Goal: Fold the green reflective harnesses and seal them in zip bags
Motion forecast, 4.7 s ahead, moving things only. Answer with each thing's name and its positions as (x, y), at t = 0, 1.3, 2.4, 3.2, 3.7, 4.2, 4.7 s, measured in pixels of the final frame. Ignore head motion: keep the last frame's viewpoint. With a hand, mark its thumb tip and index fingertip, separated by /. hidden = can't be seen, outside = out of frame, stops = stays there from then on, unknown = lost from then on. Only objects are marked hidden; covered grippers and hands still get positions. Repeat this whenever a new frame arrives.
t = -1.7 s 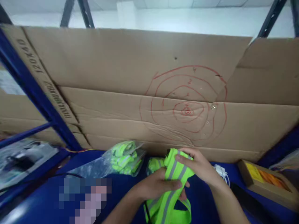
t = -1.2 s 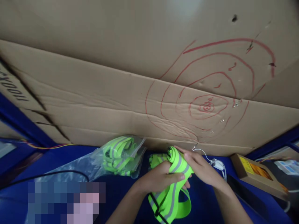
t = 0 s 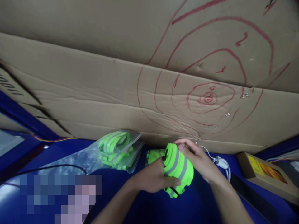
green reflective harness: (178, 169) (178, 180) (192, 205) outside outside outside outside
left hand: (183, 185)/(185, 176) (184, 184)/(176, 161) (166, 203)/(164, 202) outside/(180, 199) outside outside outside
right hand: (179, 145)/(174, 145) (178, 160)/(178, 147) (205, 188)/(199, 185) outside outside/(184, 211) outside/(181, 213) (183, 208)/(179, 215)

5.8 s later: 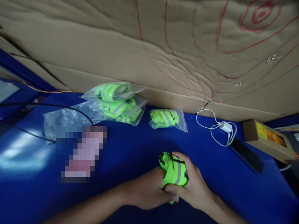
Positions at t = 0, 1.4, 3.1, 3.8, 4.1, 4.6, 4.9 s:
green reflective harness: (174, 171) (177, 165) (189, 158) (199, 149) (195, 152) (187, 167) (186, 168)
clear zip bag: (69, 121) (69, 121) hidden (149, 159) (150, 158) (150, 162) (150, 164)
left hand: (179, 202)/(183, 197) (178, 171)/(171, 143) unknown
right hand: (168, 187)/(172, 153) (180, 166)/(177, 150) (191, 157)/(190, 143) (202, 150)/(199, 139) (198, 153)/(197, 141) (184, 171)/(185, 152) (184, 171)/(186, 151)

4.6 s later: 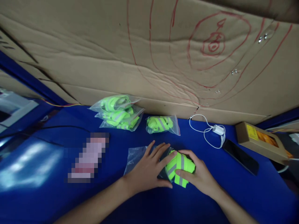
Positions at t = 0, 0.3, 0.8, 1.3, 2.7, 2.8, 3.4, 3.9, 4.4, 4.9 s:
green reflective harness: (179, 167) (179, 169) (181, 176) (178, 180) (173, 190) (170, 192) (170, 188) (178, 193) (180, 191) (172, 191)
clear zip bag: (146, 164) (145, 166) (148, 169) (147, 172) (141, 193) (139, 195) (140, 204) (146, 210) (149, 202) (151, 206)
left hand: (171, 191)/(176, 152) (169, 188)/(173, 148) (174, 194)/(176, 151) (172, 194)/(174, 158) (171, 214)/(179, 160) (167, 222)/(177, 160) (170, 195)/(166, 172) (174, 208)/(167, 189) (179, 211)/(172, 180) (184, 206)/(172, 185)
right hand: (176, 171)/(178, 154) (177, 171)/(179, 153) (181, 176)/(176, 163) (181, 180)/(169, 172) (174, 201)/(166, 183) (172, 208)/(165, 186) (172, 189)/(170, 172) (180, 210)/(176, 183) (178, 203)/(174, 179) (175, 198)/(169, 179)

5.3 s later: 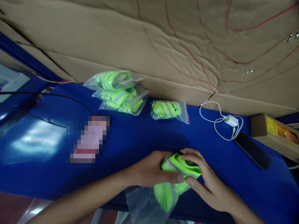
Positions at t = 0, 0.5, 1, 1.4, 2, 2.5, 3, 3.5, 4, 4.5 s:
green reflective harness: (175, 179) (165, 173) (169, 182) (166, 169) (164, 172) (165, 177) (165, 184) (165, 188) (166, 191) (165, 196)
clear zip bag: (156, 192) (159, 178) (168, 182) (167, 167) (165, 168) (166, 174) (165, 179) (166, 185) (168, 189) (168, 193)
left hand: (185, 180)/(182, 170) (180, 159)/(178, 151) (174, 160)/(186, 151) (168, 138)/(172, 143) (168, 136)/(173, 143) (170, 142)/(176, 148) (174, 148)/(180, 153) (177, 155)/(182, 155) (184, 197)/(182, 148) (181, 210)/(181, 151)
right hand: (188, 178)/(182, 158) (192, 194)/(181, 166) (192, 177)/(191, 163) (197, 159)/(197, 152) (192, 156)/(194, 161) (189, 159)/(192, 166) (186, 164)/(189, 168) (182, 165)/(185, 170) (183, 167)/(186, 172) (179, 168)/(181, 173)

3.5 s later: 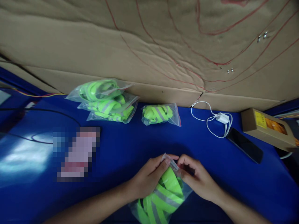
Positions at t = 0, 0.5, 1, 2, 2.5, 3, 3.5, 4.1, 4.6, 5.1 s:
green reflective harness: (161, 197) (162, 200) (161, 205) (197, 131) (196, 122) (166, 105) (159, 104) stops
clear zip bag: (161, 193) (163, 197) (164, 201) (200, 134) (198, 123) (171, 107) (161, 104) stops
green reflective harness: (98, 89) (98, 89) (98, 89) (98, 89) (98, 89) (98, 89) (98, 89) (121, 102) (170, 142) (168, 140)
clear zip bag: (98, 90) (98, 90) (98, 90) (98, 90) (98, 90) (98, 90) (98, 90) (121, 102) (176, 147) (173, 148)
left hand: (170, 160)/(177, 159) (179, 205)/(176, 152) (178, 218)/(175, 154) (154, 143)/(157, 141) (166, 161)/(171, 163) (167, 166)/(170, 166) (168, 166)/(170, 166) (168, 171)/(171, 167) (174, 183)/(178, 171) (167, 165)/(165, 164)
right hand: (177, 170)/(180, 174) (178, 171)/(181, 176) (173, 173)/(176, 178) (222, 131)/(222, 125) (204, 135)/(202, 124) (184, 115)/(174, 107) (139, 104)/(133, 83) (138, 100)/(130, 95) (196, 148)/(187, 141) (192, 164)/(183, 150)

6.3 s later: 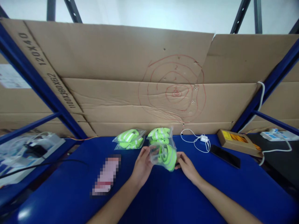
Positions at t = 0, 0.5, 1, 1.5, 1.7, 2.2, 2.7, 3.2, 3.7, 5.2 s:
green reflective harness: (160, 134) (160, 134) (160, 134) (160, 134) (162, 133) (163, 161) (164, 159) (164, 163) (162, 162) (163, 158)
clear zip bag: (161, 134) (161, 134) (161, 134) (161, 134) (163, 133) (165, 166) (167, 163) (166, 169) (164, 168) (158, 158)
green reflective harness: (167, 156) (177, 145) (185, 147) stops
clear zip bag: (162, 156) (173, 146) (196, 119) (200, 134) stops
left hand: (151, 149)/(150, 152) (160, 158)/(159, 158) (175, 180)/(176, 178) (159, 153)/(161, 144) (164, 140)/(163, 131) (154, 165)/(158, 160) (162, 177)/(163, 170) (169, 182)/(163, 179) (169, 185)/(162, 181) (148, 153)/(146, 157)
right hand: (177, 155)/(174, 158) (182, 132)/(180, 132) (209, 112)/(212, 111) unknown

